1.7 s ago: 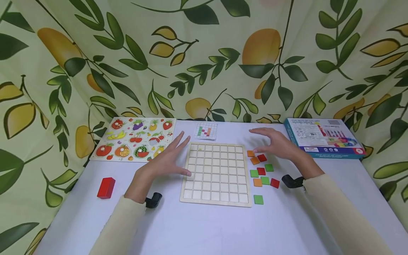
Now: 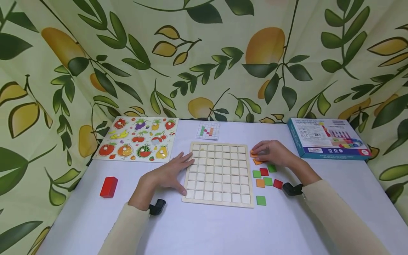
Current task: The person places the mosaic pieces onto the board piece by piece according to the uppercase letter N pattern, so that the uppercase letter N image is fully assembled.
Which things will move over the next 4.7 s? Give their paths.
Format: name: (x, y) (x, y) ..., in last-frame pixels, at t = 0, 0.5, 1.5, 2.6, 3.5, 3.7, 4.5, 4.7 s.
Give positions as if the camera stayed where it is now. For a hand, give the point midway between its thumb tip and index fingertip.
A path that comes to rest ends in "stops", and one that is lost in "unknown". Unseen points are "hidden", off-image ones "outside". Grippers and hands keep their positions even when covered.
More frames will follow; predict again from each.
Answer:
orange square tile: (254, 154) (255, 155) (249, 151) (227, 162) stops
right hand: (256, 157) (257, 158) (251, 153) (228, 165) (227, 166) (227, 166) (229, 166) (233, 160)

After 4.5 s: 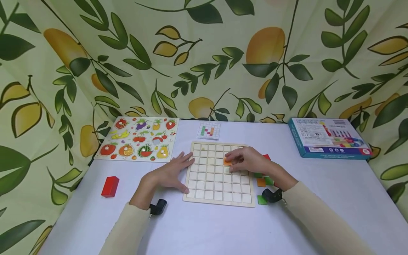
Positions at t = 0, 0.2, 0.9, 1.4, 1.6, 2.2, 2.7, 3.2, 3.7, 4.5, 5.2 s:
orange square tile: (259, 160) (259, 160) (259, 160) (259, 160) (259, 160) (259, 161) (259, 161) (260, 155) (250, 157) (228, 169) (227, 169)
right hand: (230, 165) (234, 159) (257, 158) (261, 161) (260, 161) (260, 164) (260, 163) (262, 158) (252, 160) (229, 172) (228, 173)

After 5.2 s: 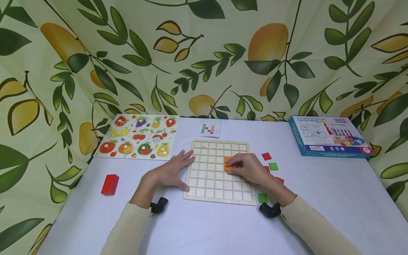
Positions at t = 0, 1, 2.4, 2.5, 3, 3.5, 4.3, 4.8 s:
right hand: (228, 171) (229, 172) (229, 159) (229, 159) (230, 163) (231, 163) (261, 161) (265, 182)

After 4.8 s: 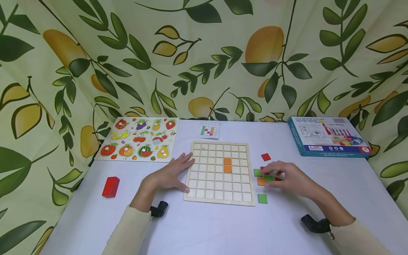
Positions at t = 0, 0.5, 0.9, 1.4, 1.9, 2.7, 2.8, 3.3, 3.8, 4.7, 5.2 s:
orange square tile: (261, 181) (261, 181) (261, 182) (261, 181) (258, 175) (237, 175) (235, 176) (228, 177) stops
right hand: (265, 182) (263, 188) (264, 186) (264, 185) (261, 180) (239, 179) (237, 180) (230, 181) (229, 181) (230, 181) (249, 168)

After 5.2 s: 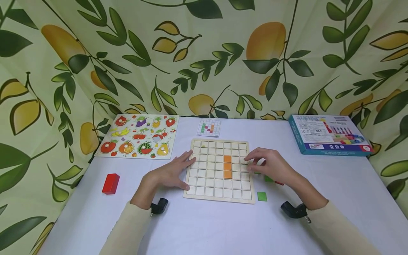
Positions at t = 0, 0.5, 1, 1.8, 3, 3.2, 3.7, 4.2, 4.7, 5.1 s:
red square tile: (266, 155) (266, 155) (266, 155) (267, 156) (259, 157) (254, 158) (242, 170) (232, 180) (229, 182) (228, 182)
right hand: (249, 167) (267, 156) (268, 158) (268, 158) (260, 159) (255, 161) (243, 175) (233, 184) (230, 187) (230, 188)

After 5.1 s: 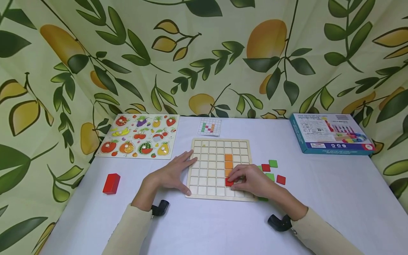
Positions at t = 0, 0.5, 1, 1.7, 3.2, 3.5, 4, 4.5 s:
right hand: (230, 188) (230, 188) (231, 186) (246, 177) (269, 171) stops

